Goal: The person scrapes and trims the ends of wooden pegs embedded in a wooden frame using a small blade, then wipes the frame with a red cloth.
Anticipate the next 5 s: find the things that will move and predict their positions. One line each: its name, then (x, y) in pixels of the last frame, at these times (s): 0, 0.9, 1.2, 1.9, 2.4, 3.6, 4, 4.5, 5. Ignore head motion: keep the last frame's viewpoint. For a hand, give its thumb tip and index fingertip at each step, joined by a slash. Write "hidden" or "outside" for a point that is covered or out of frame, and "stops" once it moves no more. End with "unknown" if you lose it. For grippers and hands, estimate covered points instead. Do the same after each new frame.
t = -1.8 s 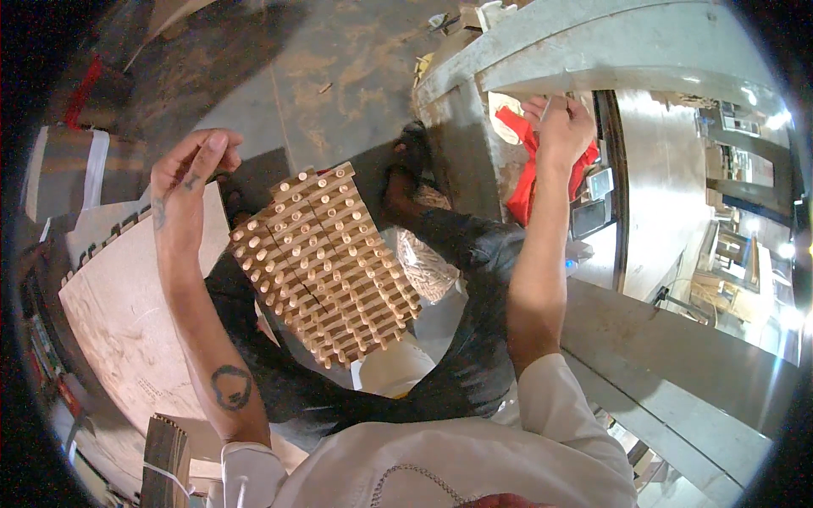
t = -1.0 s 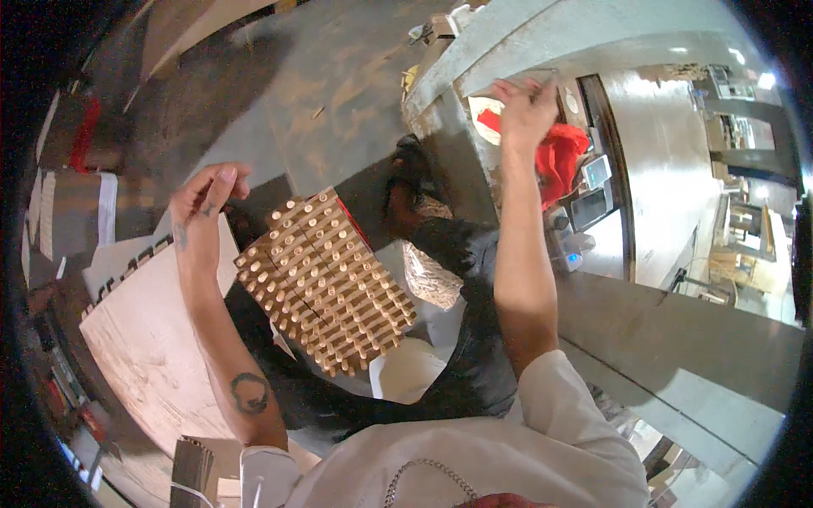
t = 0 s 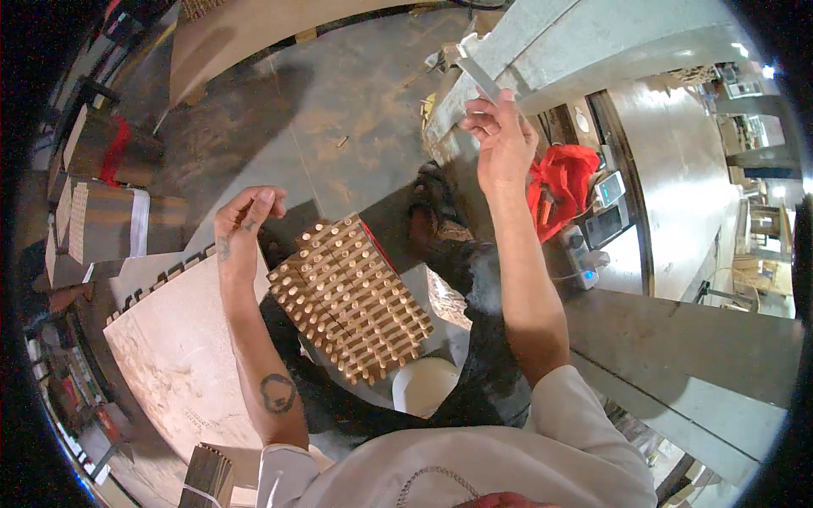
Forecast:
flat metal blade: (483, 83) (570, 96) (625, 45) (672, 108) (702, 100) (294, 218) (296, 224) (300, 231) (301, 231)
left hand: (270, 190)/(280, 196) (268, 185)/(279, 195) (267, 181)/(280, 190) (253, 185)/(268, 187) (260, 182)/(277, 181) (227, 200)/(260, 179) (262, 207)/(267, 182) (266, 205)/(266, 185) (267, 207)/(258, 190)
right hand: (507, 93)/(478, 96) (569, 101)/(577, 98) (628, 46)/(636, 60) (671, 98)/(676, 105) (689, 93)/(694, 107) (303, 192)/(303, 243) (297, 202)/(304, 248) (291, 208)/(306, 249) (290, 211)/(306, 249)

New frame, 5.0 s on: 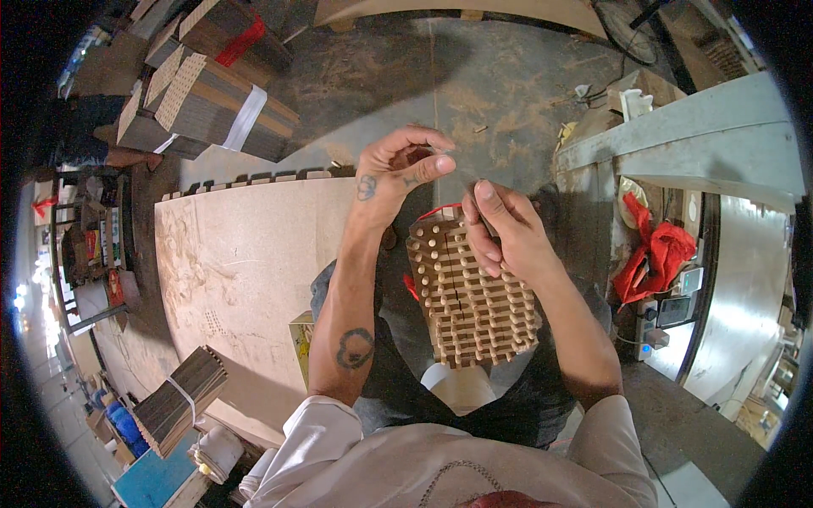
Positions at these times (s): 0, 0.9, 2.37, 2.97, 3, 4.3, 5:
flat metal blade: (479, 203) (518, 179) (518, 206) (510, 199) (511, 198) (522, 212) (522, 213)
left hand: (449, 163)/(445, 142) (401, 122)/(408, 146) (355, 107)/(367, 133) (348, 103)/(358, 129) (348, 102)/(357, 127) (385, 103)/(392, 133) (393, 106)/(397, 137)
right hand: (482, 180)/(471, 222) (520, 184)/(505, 152) (506, 216)/(507, 211) (502, 211)/(507, 205) (502, 212)/(508, 205) (512, 216)/(512, 212) (510, 216)/(513, 214)

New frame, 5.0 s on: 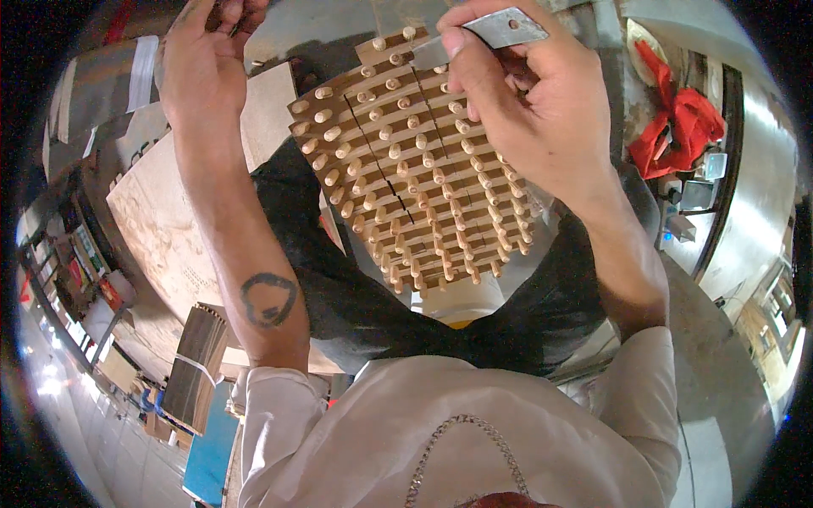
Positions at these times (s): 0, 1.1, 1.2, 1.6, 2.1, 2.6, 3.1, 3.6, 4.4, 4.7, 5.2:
flat metal blade: (479, 36) (477, 40) (480, 38) (480, 36) (480, 32) (468, 54) (478, 49) (491, 47) outside (511, 6) (442, 63)
left hand: outside outside/(213, 21) outside/(218, 15) outside outside/(226, 2) outside outside/(222, 3) outside outside/(335, 10) outside/(240, 6) outside
right hand: (455, 42)/(462, 40) (458, 49)/(464, 50) (462, 40)/(467, 44) (461, 40)/(460, 45) (458, 39)/(466, 45) (427, 57)/(434, 45) (438, 56)/(446, 36) (477, 43)/(464, 17) outside outside (440, 75)/(422, 54)

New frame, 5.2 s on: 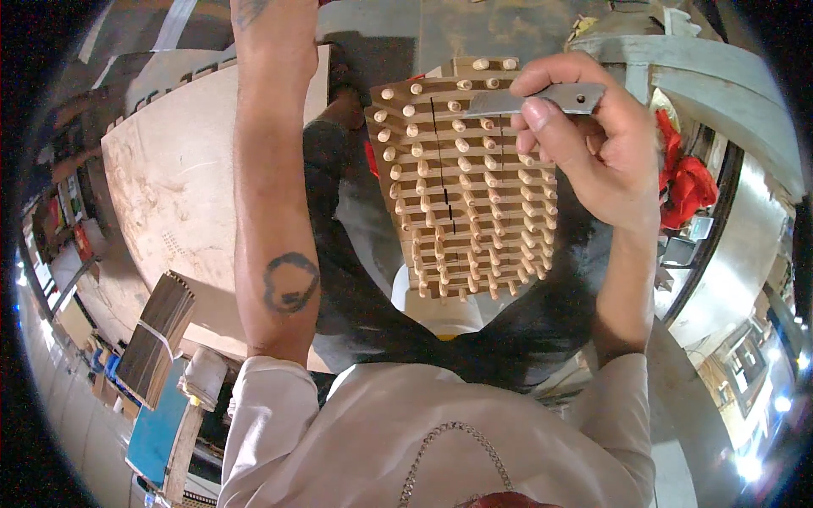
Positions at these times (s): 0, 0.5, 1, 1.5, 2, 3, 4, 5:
flat metal blade: (533, 102) (522, 97) (520, 92) (524, 92) (569, 87) (520, 154) (777, 171) (511, 137)
right hand: (529, 111)/(517, 87) (513, 100)/(505, 89) (514, 95)/(501, 76) (528, 94)/(504, 75) (600, 86)/(565, 60) (515, 169)/(524, 140) (784, 179)/(771, 175) (516, 178)/(513, 133)

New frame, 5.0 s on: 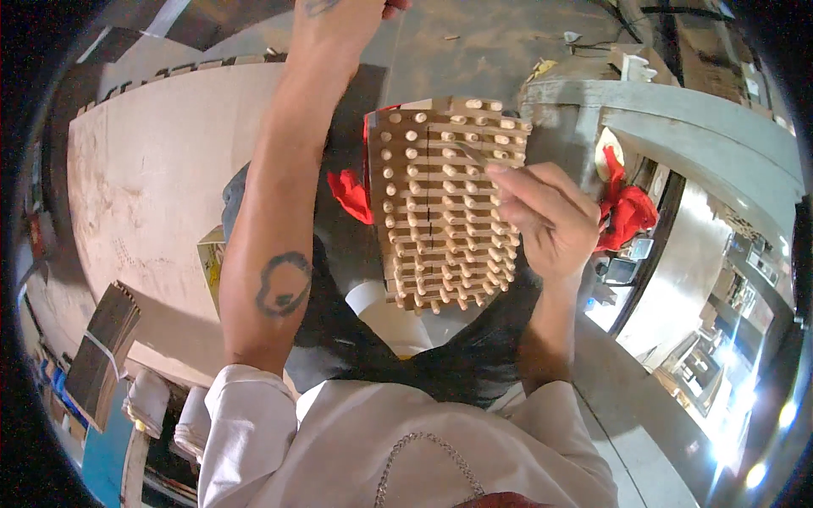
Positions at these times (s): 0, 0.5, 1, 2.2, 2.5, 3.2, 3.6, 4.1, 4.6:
flat metal blade: (493, 165) (493, 163) (502, 159) (538, 168) (574, 123) (560, 104) (561, 176) (487, 181) (490, 169)
left hand: outside outside outside outside/(362, 8) (475, 11)/(467, 46) (516, 58)/(501, 74) outside/(464, 20) outside outside
right hand: (495, 199)/(495, 162) (496, 178)/(494, 160) (505, 172)/(501, 152) (536, 196)/(539, 159) (585, 145)/(578, 111) (575, 127)/(563, 84) (574, 169)/(558, 153) (472, 177)/(487, 163) (473, 170)/(489, 146)

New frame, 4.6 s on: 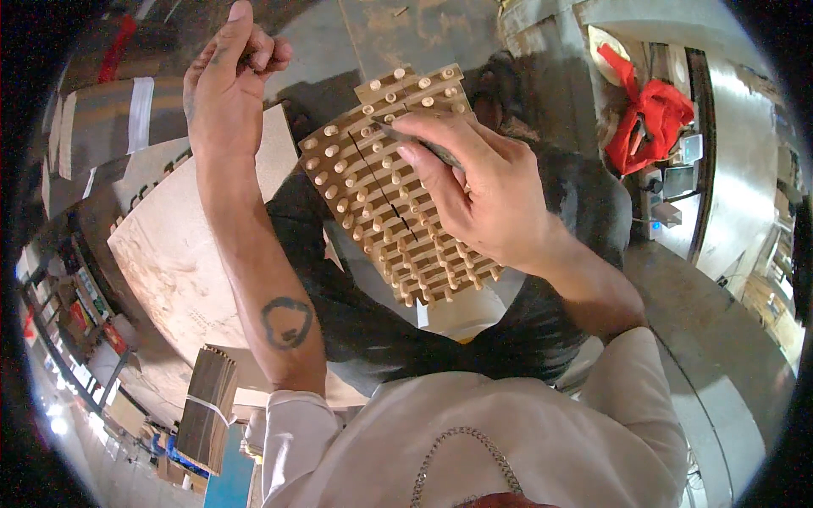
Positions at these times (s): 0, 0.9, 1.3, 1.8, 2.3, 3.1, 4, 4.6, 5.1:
flat metal blade: (420, 144) (402, 159) (402, 158) (398, 157) (411, 157) (583, 24) (650, 126) (614, 86) (627, 117)
left hand: (230, 19)/(248, 23) (228, 13)/(253, 51) (235, 6)/(257, 49) (228, 13)/(254, 46) (244, 2)/(267, 39) outside/(271, 40) (252, 5)/(280, 35) outside/(299, 27) outside/(299, 25)
right hand: (408, 153)/(401, 123) (409, 177)/(398, 148) (421, 186)/(403, 157) (417, 195)/(399, 173) (428, 170)/(411, 155) (626, 51)/(586, 11) (653, 118)/(645, 124) (614, 75)/(609, 83) (624, 106)/(623, 116)

